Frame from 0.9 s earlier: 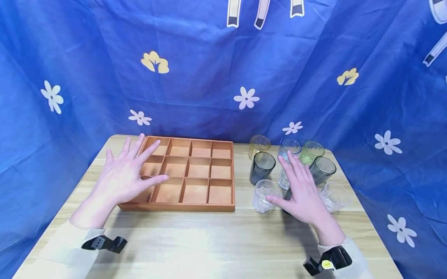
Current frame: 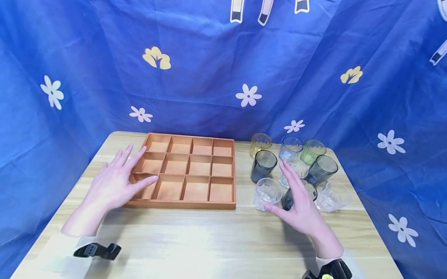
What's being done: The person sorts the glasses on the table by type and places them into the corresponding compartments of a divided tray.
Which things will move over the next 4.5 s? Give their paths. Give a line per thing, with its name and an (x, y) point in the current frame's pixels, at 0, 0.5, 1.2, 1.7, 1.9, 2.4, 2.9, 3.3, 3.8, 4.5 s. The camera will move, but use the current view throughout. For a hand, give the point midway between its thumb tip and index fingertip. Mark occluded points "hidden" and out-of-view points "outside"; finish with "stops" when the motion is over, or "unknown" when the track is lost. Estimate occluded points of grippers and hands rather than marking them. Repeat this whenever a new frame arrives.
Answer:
short clear glass: (267, 195) (267, 195) (267, 195) (266, 194) (265, 193) (264, 194) (264, 194) (263, 194) (259, 188) (246, 177)
left hand: (137, 162) (124, 164) (118, 167) (115, 170) (115, 171) (116, 173) stops
right hand: (262, 186) (261, 191) (258, 191) (257, 192) (256, 192) (254, 192) (251, 193) (249, 193) (245, 185) (232, 174)

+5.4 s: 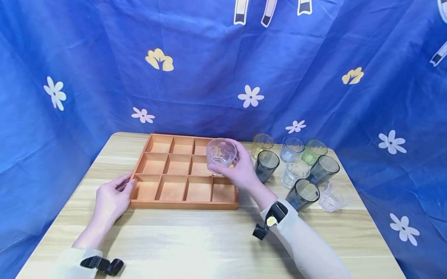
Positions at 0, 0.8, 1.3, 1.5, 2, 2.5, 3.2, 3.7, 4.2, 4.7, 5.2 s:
short clear glass: (221, 157) (205, 145) (196, 140) (192, 138) (186, 138) (183, 139) (181, 142) stops
right hand: (205, 154) (190, 141) (182, 135) (178, 134) (171, 132) (167, 133) (167, 137) (168, 139) (173, 137) (179, 136) (184, 137)

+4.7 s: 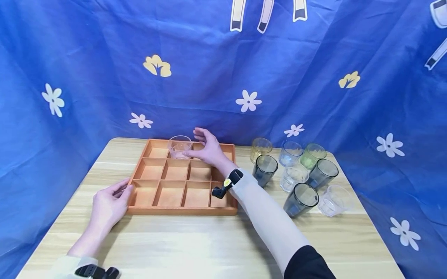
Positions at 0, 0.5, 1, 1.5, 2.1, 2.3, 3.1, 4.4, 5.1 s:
right hand: (177, 140) (182, 142) (200, 150) (228, 158) (264, 170) (276, 172) (294, 186) (287, 197) (284, 193)

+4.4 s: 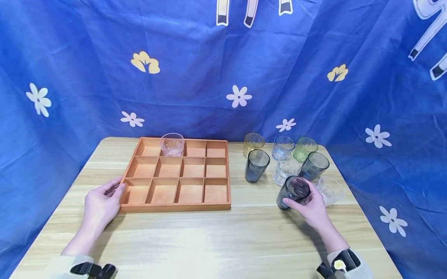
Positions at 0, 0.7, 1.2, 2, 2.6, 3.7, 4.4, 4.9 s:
tall dark gray glass: (293, 193) (289, 190) (278, 184) (246, 173) (218, 162) (177, 149) (169, 155) (167, 159)
right hand: (279, 190) (277, 187) (265, 180) (230, 170) (201, 159) (158, 145) (148, 151) (148, 156)

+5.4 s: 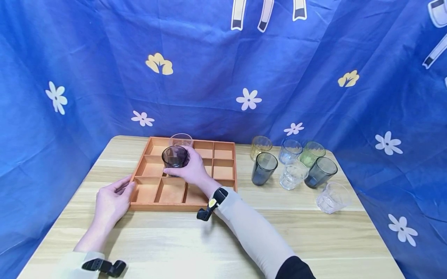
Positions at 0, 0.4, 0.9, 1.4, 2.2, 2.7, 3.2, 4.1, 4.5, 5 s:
right hand: (158, 159) (160, 159) (171, 157) (190, 154) (251, 153) (287, 161) (318, 170) (334, 186) (327, 192) (323, 194)

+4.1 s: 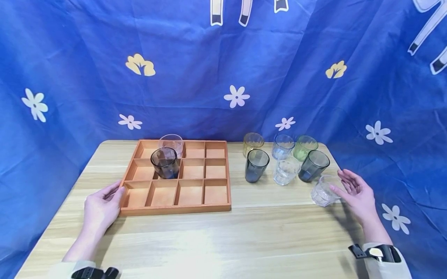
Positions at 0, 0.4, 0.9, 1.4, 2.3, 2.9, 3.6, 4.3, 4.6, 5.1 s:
clear faceted glass: (327, 191) (328, 191) (328, 191) (330, 189) (318, 167) (291, 153) (256, 140) (222, 134) (212, 135) (200, 137)
right hand: (327, 180) (320, 186) (316, 188) (319, 184) (308, 162) (280, 148) (246, 135) (211, 129) (199, 130) (187, 132)

